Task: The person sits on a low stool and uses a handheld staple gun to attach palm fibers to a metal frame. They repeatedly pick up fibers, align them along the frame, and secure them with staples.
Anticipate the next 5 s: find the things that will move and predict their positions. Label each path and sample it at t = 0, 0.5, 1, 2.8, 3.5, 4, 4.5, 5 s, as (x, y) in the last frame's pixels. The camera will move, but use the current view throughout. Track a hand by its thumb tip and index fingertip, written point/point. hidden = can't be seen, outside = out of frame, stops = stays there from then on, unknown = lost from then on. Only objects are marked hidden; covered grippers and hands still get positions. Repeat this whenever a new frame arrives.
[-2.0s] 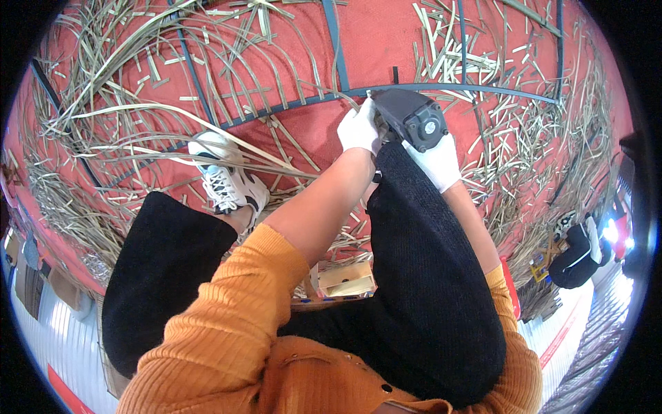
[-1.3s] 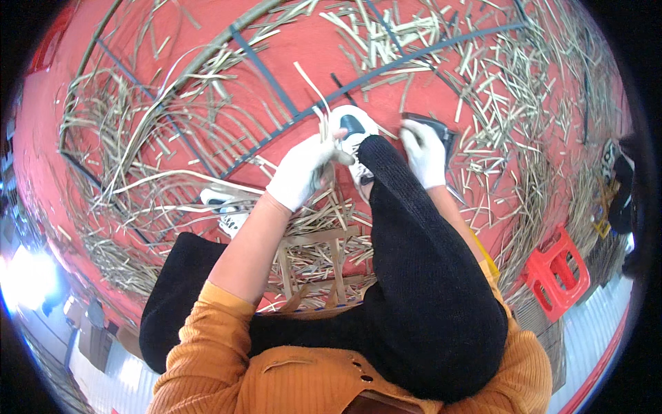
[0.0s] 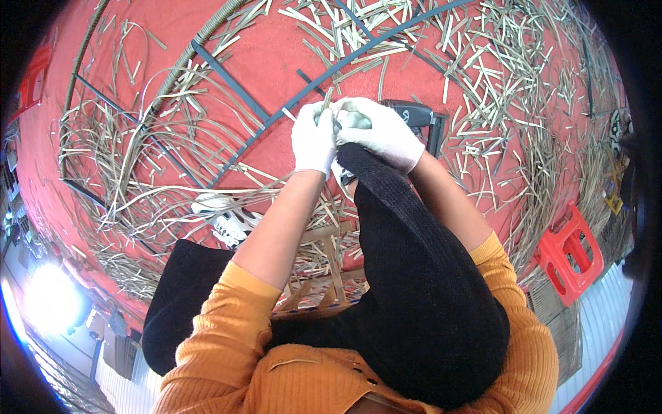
black staple gun: (416, 119) (416, 119) (416, 119) (415, 120) (348, 94) (328, 112) (328, 109) (354, 98)
few thin palm fiber strips: (323, 112) (343, 114) (326, 111) (254, 90) (307, 79) (310, 82) (313, 84) (290, 99)
left hand: (330, 113)/(330, 111) (347, 127)/(346, 119) (335, 115)/(338, 112) (277, 100)/(267, 97) (301, 87)/(302, 81) (305, 86)/(305, 78) (307, 84)/(307, 78) (262, 51)/(261, 52)
right hand: (345, 133)/(340, 120) (364, 98)/(353, 100) (355, 112)/(352, 105) (412, 149)/(430, 138) (366, 124)/(369, 121) (349, 137)/(356, 131) (351, 135)/(354, 121) (368, 126)/(371, 122)

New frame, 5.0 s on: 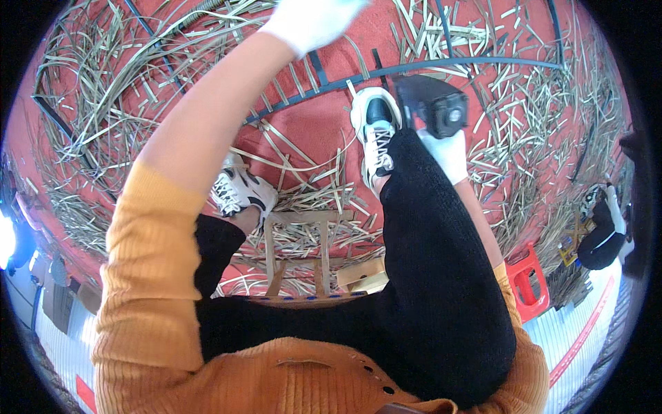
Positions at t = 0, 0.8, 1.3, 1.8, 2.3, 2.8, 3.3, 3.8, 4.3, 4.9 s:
black staple gun: (431, 105) (441, 116) (442, 112) (429, 113) (417, 117) (414, 113) (412, 110) (409, 110) (428, 112) (428, 111)
few thin palm fiber strips: (342, 72) (291, 86) (346, 45) (373, 44) (375, 62) (376, 63) (376, 65) (375, 62) (387, 55) (387, 63)
left hand: (359, 14)/(348, 13) (308, 95)/(303, 91) (354, 51)/(350, 46) (382, 53)/(378, 59) (373, 64)/(373, 61) (373, 62)/(372, 59) (374, 62)/(374, 58) (373, 63)/(371, 60) (390, 54)/(385, 52) (386, 55)/(383, 52)
right hand: (418, 130)/(420, 127) (424, 142)/(424, 140) (429, 137)/(429, 134) (416, 135)/(421, 132) (412, 141)/(417, 117) (410, 137)/(414, 118) (410, 133)/(412, 118) (405, 129)/(411, 112) (416, 132)/(422, 129) (418, 131)/(423, 128)

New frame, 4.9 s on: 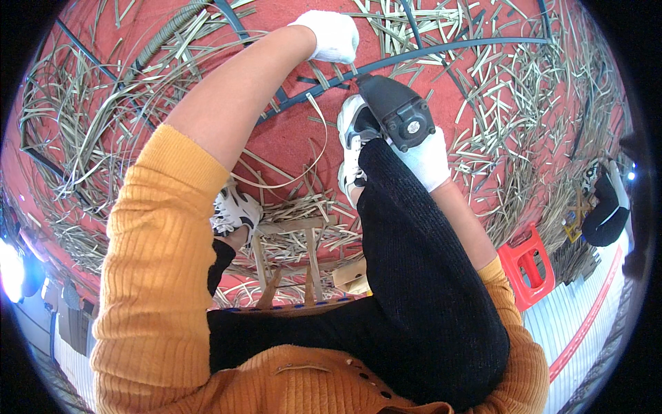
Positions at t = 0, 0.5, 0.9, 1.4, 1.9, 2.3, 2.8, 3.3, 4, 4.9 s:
black staple gun: (397, 111) (396, 107) (395, 106) (456, 127) (438, 150) stops
bundle of long palm fibers: hidden hidden hidden hidden hidden hidden hidden hidden (497, 213) (494, 279)
left hand: (347, 55)/(345, 51) (349, 56)/(346, 52) (348, 56)/(346, 52) (201, 114)/(203, 104) (147, 254)/(144, 235) (198, 372)/(196, 354) (448, 368)/(464, 370) (419, 291)/(448, 283) (425, 303)/(437, 291) (454, 307)/(454, 291)
right hand: (387, 135)/(394, 130) (383, 133)/(392, 126) (384, 131)/(390, 125) (435, 153)/(454, 140) (438, 191)/(443, 177) (453, 278)/(459, 271) (433, 283)/(439, 279) (443, 295)/(446, 289) (478, 207)/(499, 204) (487, 282)/(482, 288)

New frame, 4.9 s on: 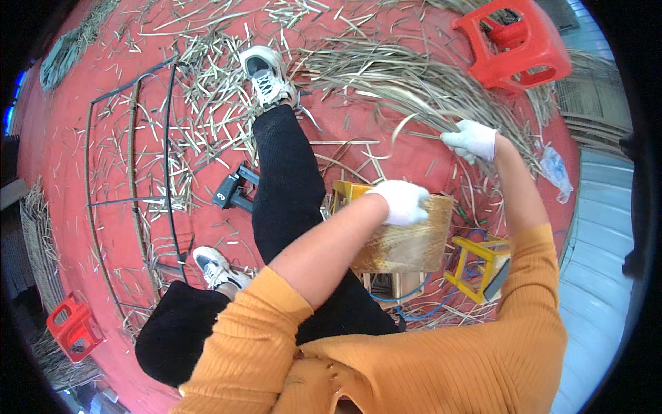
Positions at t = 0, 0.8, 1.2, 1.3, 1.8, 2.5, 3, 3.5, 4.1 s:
black staple gun: (237, 189) (237, 189) (237, 189) (237, 189) (237, 189) (237, 189) (237, 189) (267, 169) (267, 171)
bundle of long palm fibers: (445, 122) (318, 225) (377, 160) (337, 142) (126, 347) outside (119, 333) (161, 305) (152, 308)
left hand: (427, 219)/(420, 202) (211, 197)/(237, 198) (20, 235)/(60, 288) unknown
right hand: (441, 138)/(453, 148) (379, 259)/(385, 240) (517, 140)/(522, 121) (546, 133)/(550, 114) unknown

